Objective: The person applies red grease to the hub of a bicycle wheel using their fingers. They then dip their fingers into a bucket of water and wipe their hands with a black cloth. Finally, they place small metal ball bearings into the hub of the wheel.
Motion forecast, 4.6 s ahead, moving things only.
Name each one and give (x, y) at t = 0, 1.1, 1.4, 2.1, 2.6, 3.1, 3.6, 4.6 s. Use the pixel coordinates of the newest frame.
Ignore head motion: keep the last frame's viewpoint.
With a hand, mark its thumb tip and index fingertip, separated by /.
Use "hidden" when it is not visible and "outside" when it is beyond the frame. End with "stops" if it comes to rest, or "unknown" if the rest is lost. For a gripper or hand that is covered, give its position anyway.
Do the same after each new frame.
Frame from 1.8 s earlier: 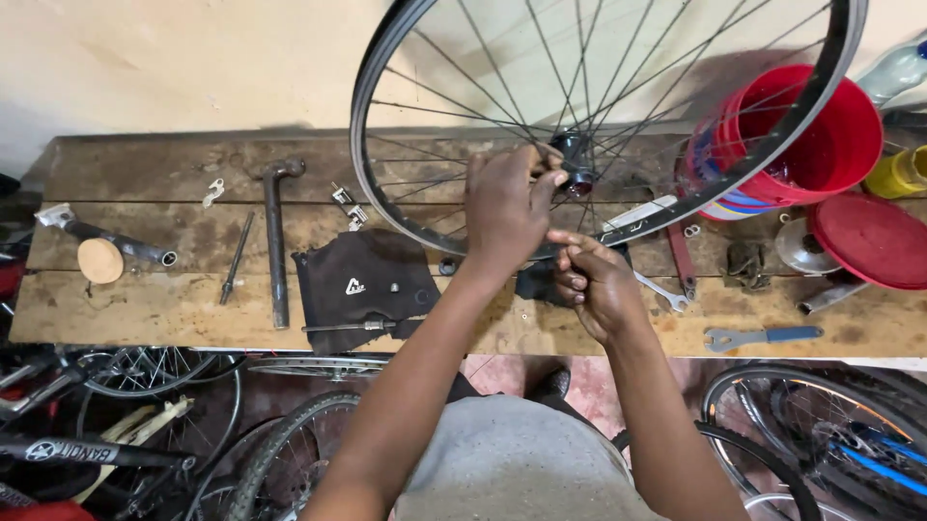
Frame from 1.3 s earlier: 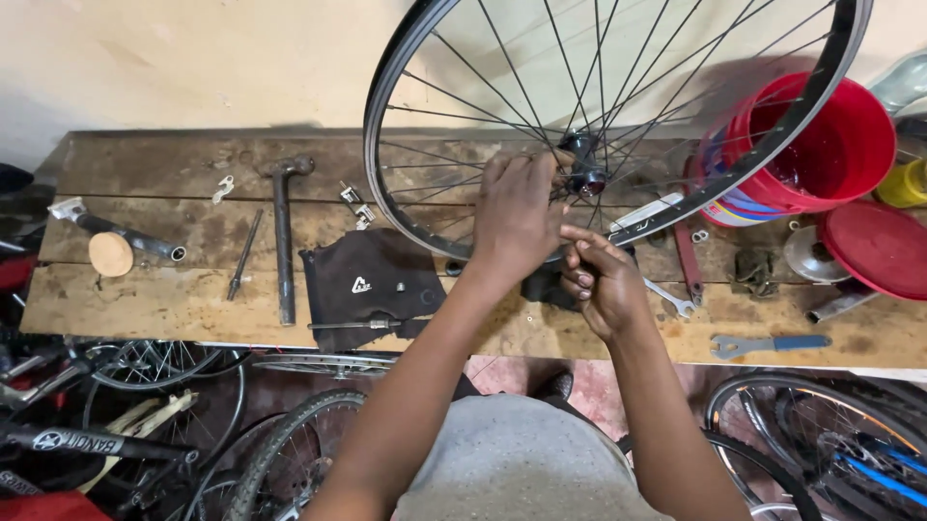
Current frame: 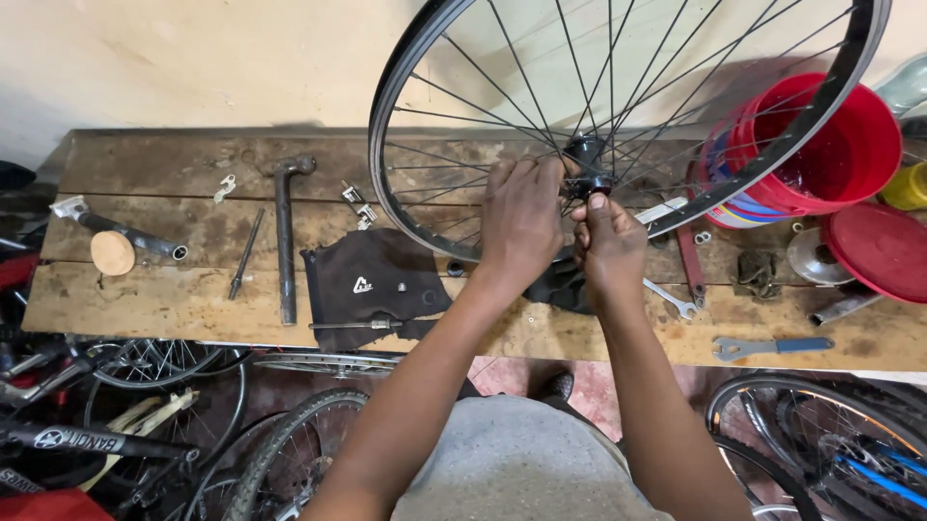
left hand: (565, 201)/(565, 180) (534, 192)/(581, 162) (545, 203)/(500, 203) (561, 191)/(561, 216) (581, 206)/(573, 215) (582, 201)/(577, 217) (580, 201)/(576, 212) (552, 182)/(537, 195)
right hand: (599, 195)/(575, 213) (604, 224)/(594, 207) (598, 230)/(584, 215) (628, 241)/(611, 232) (602, 243)/(588, 233) (603, 213)/(581, 218) (608, 202)/(582, 216) (575, 262)/(564, 246)

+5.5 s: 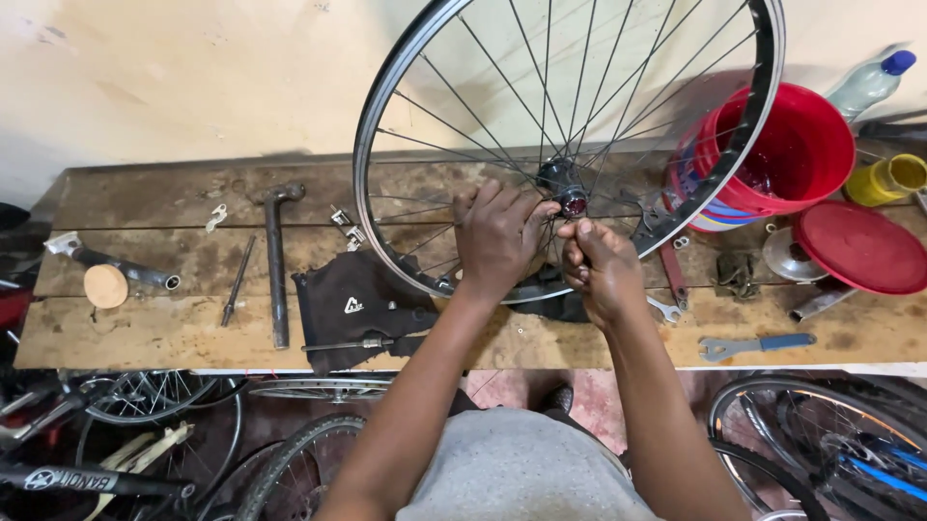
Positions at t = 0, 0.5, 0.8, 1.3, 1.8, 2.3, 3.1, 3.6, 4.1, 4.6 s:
black spoked bicycle wheel: (562, 178) (557, 177) (560, 177) (560, 177) (551, 184) (538, 189) (539, 194) (539, 198) (556, 198) (550, 202)
left hand: (554, 205)/(536, 205) (556, 208)/(537, 207) (557, 209)/(538, 207) (542, 224)/(536, 199) (516, 218)/(528, 194) (500, 225)/(518, 208) (507, 220)/(523, 209) (498, 220)/(520, 215) (560, 202)/(552, 191) (533, 256)/(508, 247)
right hand: (582, 223)/(562, 230) (578, 210)/(558, 231) (577, 210)/(558, 234) (584, 254)/(576, 246) (577, 278)/(556, 273) (562, 261)/(545, 253) (555, 228)/(534, 252) (565, 248)/(556, 265) (546, 251)/(550, 248) (550, 251)/(556, 253)

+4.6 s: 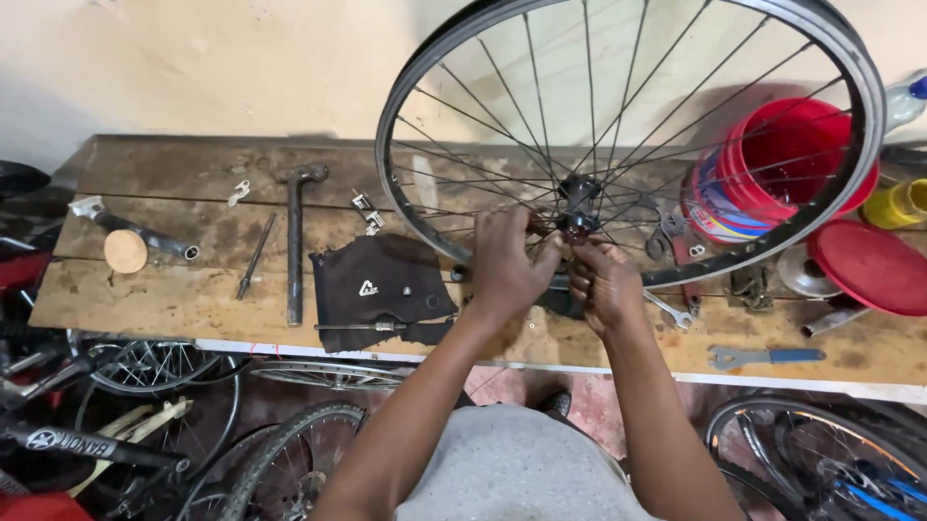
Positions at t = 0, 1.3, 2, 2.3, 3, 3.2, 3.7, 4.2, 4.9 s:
left hand: (557, 247)/(532, 236) (553, 226)/(549, 222) (553, 226)/(546, 221) (551, 224)/(546, 218) (548, 228)/(547, 223) (550, 216)/(545, 209) (563, 220)/(559, 208) (563, 218)/(556, 209) (558, 215)/(552, 205)
right hand: (573, 244)/(579, 246) (590, 257)/(579, 242) (581, 244)/(563, 241) (581, 219)/(558, 232) (574, 234)/(563, 257) (578, 262)/(567, 277) (603, 267)/(588, 256) (604, 251)/(590, 244) (595, 249)/(585, 234)

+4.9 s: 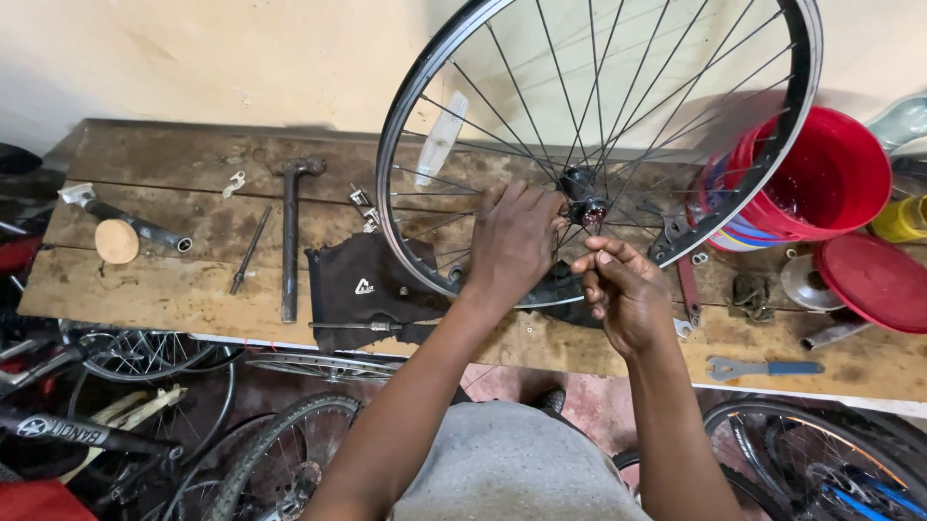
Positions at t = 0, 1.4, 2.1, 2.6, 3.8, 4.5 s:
black spoked bicycle wheel: (579, 187) (582, 190) (558, 188) (514, 174) (568, 214) (580, 216)
left hand: (566, 223)/(560, 212) (567, 227)/(564, 218) (543, 244)/(538, 218) (502, 223)/(491, 204) (534, 236)/(533, 204) (563, 217)/(550, 195)
right hand: (602, 259)/(592, 243) (603, 225)/(582, 240) (586, 286)/(572, 283) (651, 291)/(646, 288) (619, 305)/(605, 308) (585, 265)/(580, 292)

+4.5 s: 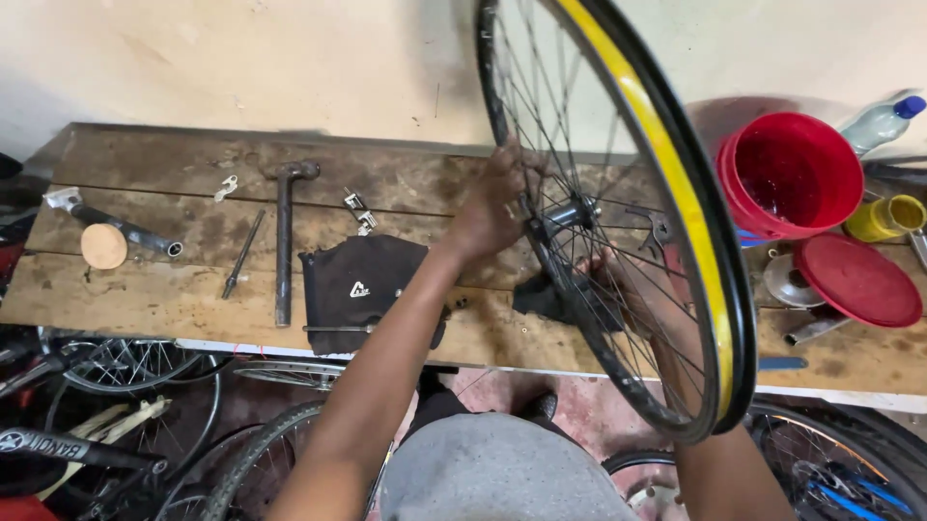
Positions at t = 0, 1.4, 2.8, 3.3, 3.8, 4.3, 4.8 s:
black spoked bicycle wheel: (571, 214) (573, 162) (545, 161) (568, 173) (585, 182) (575, 168) (577, 171)
left hand: (555, 215)/(541, 193) (317, 163)/(321, 165) (519, 179)/(524, 195) (554, 188)/(547, 199) (577, 202)/(557, 212) (565, 191)/(546, 202) (568, 194)/(555, 199)
right hand: (576, 263)/(572, 290) (547, 205)/(526, 222) (554, 273)/(540, 272) (575, 273)/(568, 264) (569, 264)/(563, 248) (581, 230)/(566, 231) (582, 219)/(566, 227)

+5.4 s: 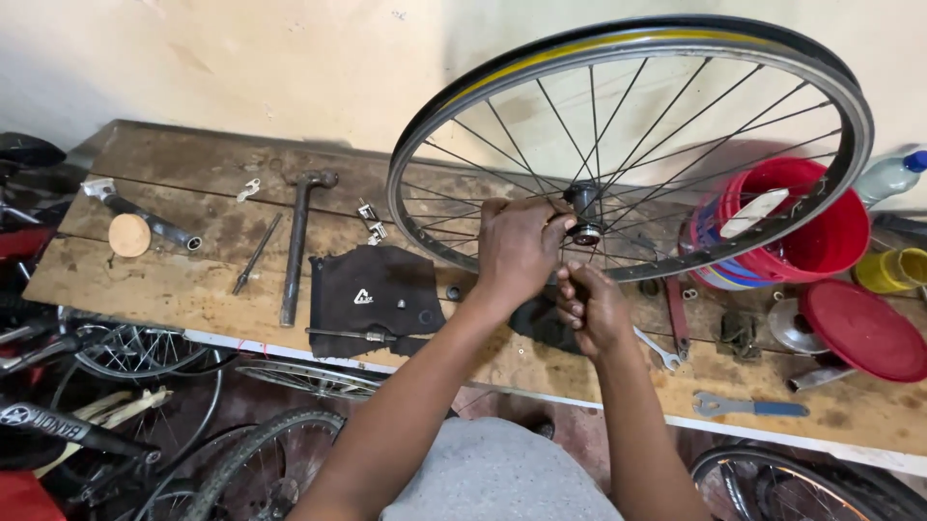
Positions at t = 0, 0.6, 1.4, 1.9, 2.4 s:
black spoked bicycle wheel: (584, 200) (575, 203) (561, 194) (565, 189) (573, 188)
left hand: (573, 226)/(555, 231) (561, 227)/(548, 230) (547, 216)/(536, 224) (554, 210)/(538, 220) (565, 209)/(546, 218)
right hand: (571, 265)/(561, 272) (580, 285)/(566, 278) (568, 274)/(562, 259) (582, 241)/(563, 252) (591, 228)/(571, 245)

